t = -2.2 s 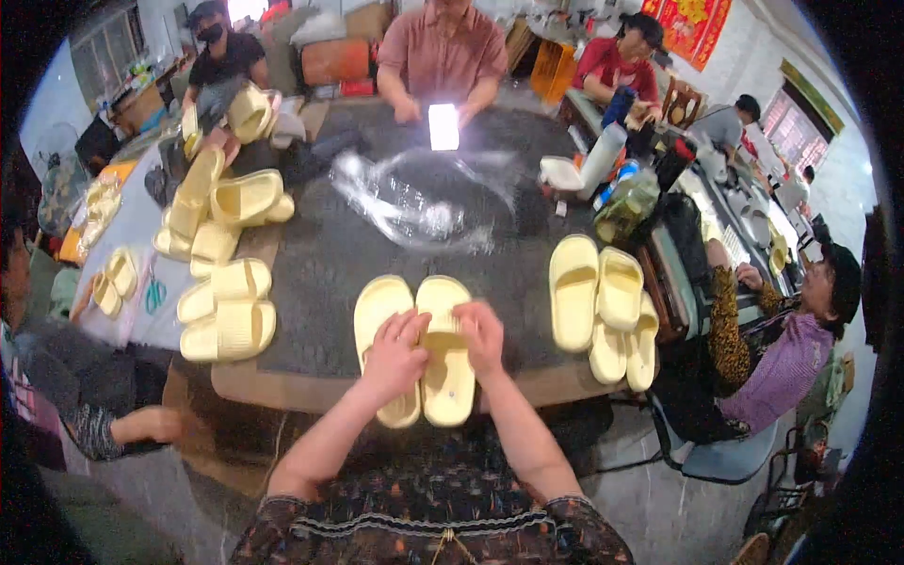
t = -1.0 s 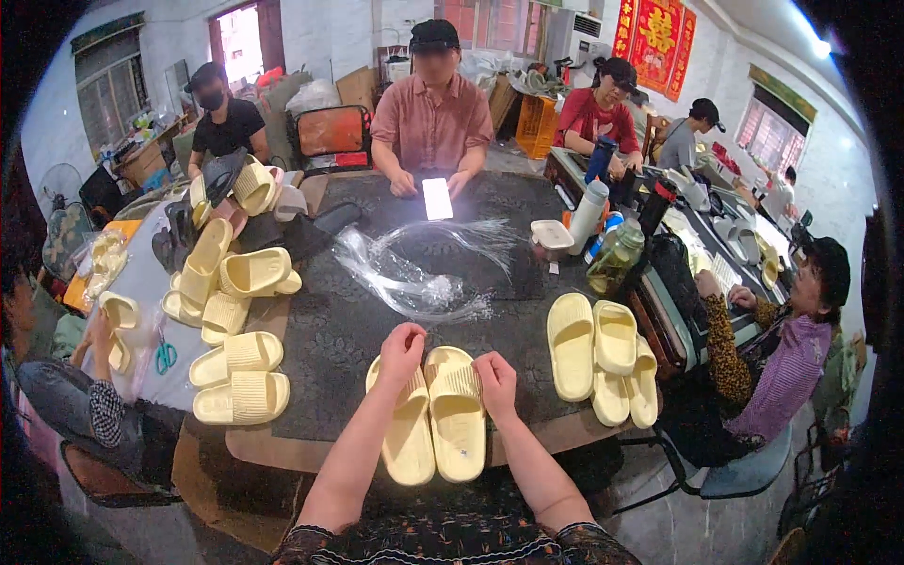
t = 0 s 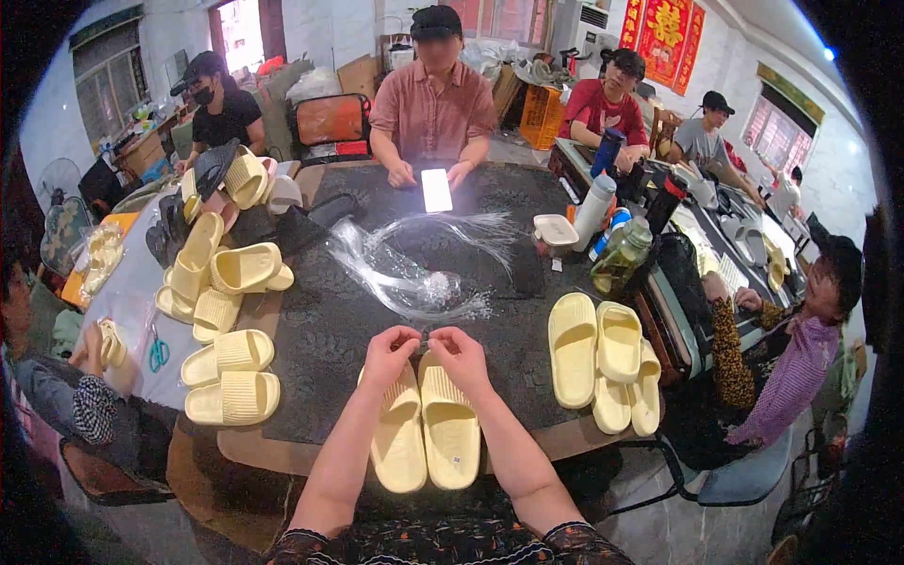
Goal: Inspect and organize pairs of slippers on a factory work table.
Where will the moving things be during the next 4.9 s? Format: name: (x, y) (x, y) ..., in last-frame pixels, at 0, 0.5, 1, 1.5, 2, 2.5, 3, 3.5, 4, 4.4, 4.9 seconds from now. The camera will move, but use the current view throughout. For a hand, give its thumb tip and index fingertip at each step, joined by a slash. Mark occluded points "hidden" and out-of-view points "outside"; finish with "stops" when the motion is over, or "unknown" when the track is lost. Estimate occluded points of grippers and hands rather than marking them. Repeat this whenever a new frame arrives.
right hand: (434, 339)/(436, 337) (441, 339)/(443, 339) (431, 343)/(433, 343) (443, 337)/(444, 338) (436, 340)/(438, 340) (433, 345)/(434, 344) (439, 340)/(440, 341) (438, 334)/(441, 334) (432, 344)/(435, 345) (439, 341)/(441, 342) (449, 333)/(455, 325)

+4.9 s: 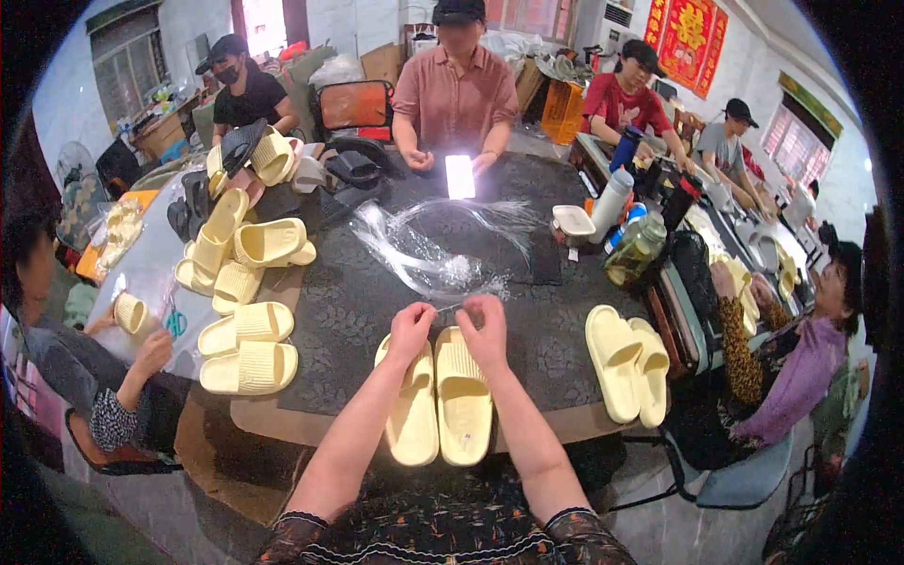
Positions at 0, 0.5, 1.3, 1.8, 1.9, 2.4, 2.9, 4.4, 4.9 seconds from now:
left hand: (433, 311)/(432, 313) (432, 304)/(434, 305) (427, 309)/(430, 312) (425, 308)/(428, 312) (425, 309)/(428, 312) (431, 305)/(433, 309) (424, 312)/(428, 314) (380, 332)/(378, 329) (249, 348)/(234, 345)

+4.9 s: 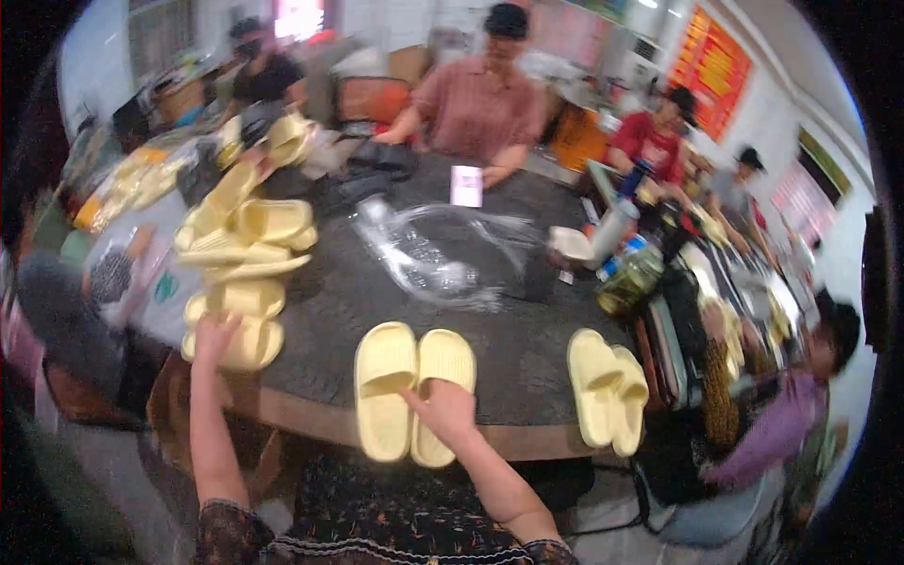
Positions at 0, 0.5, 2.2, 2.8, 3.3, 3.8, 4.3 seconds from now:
pale yellow slipper: (386, 390) (468, 379) (577, 344) stops
pale yellow slipper: (444, 393) (521, 386) (626, 361) stops
pale yellow slipper: (236, 299) (338, 356) (413, 395) (432, 395) stops
pale yellow slipper: (234, 343) (378, 431) (462, 394) (461, 405) stops
left hand: (239, 319)/(224, 314) (342, 397)/(332, 380) (403, 366)/(398, 345) (419, 321)/(419, 320) (426, 329)/(425, 327) stops
right hand: (401, 392)/(426, 397) (492, 383)/(507, 391) (457, 373)/(460, 351) (445, 352)/(453, 344) (441, 328)/(441, 327) (448, 321)/(447, 322) (440, 325)/(441, 327)

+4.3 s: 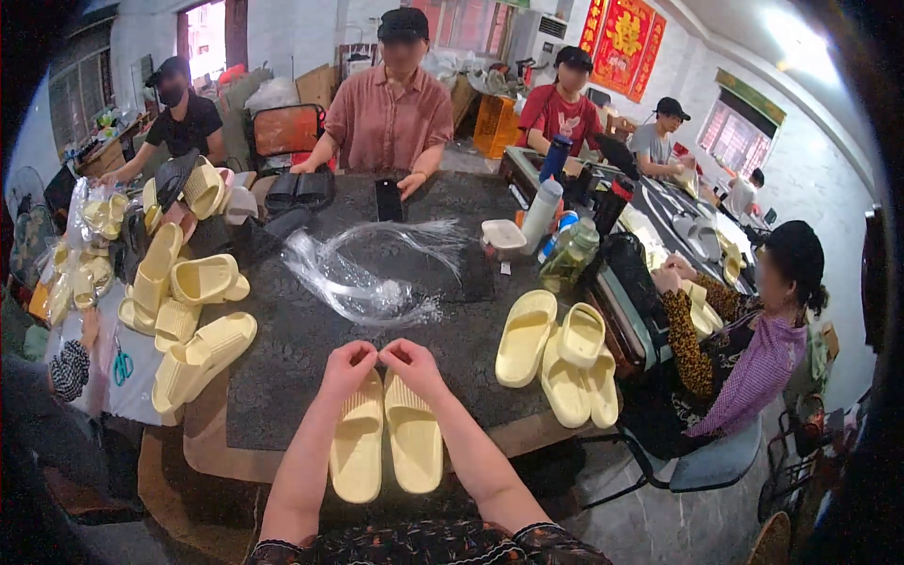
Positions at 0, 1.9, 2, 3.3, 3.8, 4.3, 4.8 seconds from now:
left hand: (375, 356)/(374, 355) (233, 335)/(360, 437) (279, 323)/(387, 424) (401, 429)/(399, 340) (396, 361)/(386, 351) (378, 350)/(376, 348) (380, 355)/(379, 353)

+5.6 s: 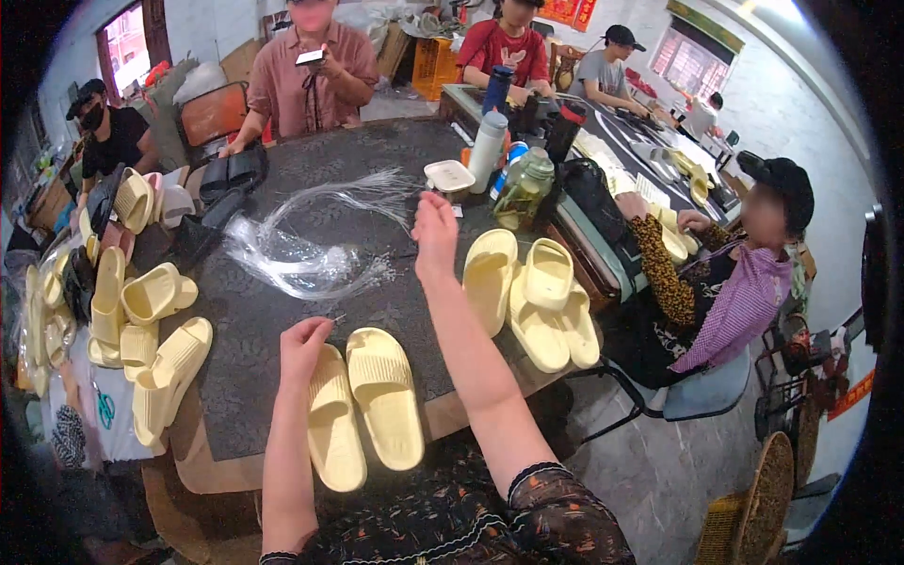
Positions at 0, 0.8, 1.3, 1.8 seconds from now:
left hand: (327, 327)/(329, 323) (323, 329)/(324, 326) (323, 339)/(323, 340) (324, 330)/(325, 331)
right hand: (421, 201)/(420, 195) (329, 331)/(328, 325) (337, 334)/(337, 332) (337, 324)/(337, 324)

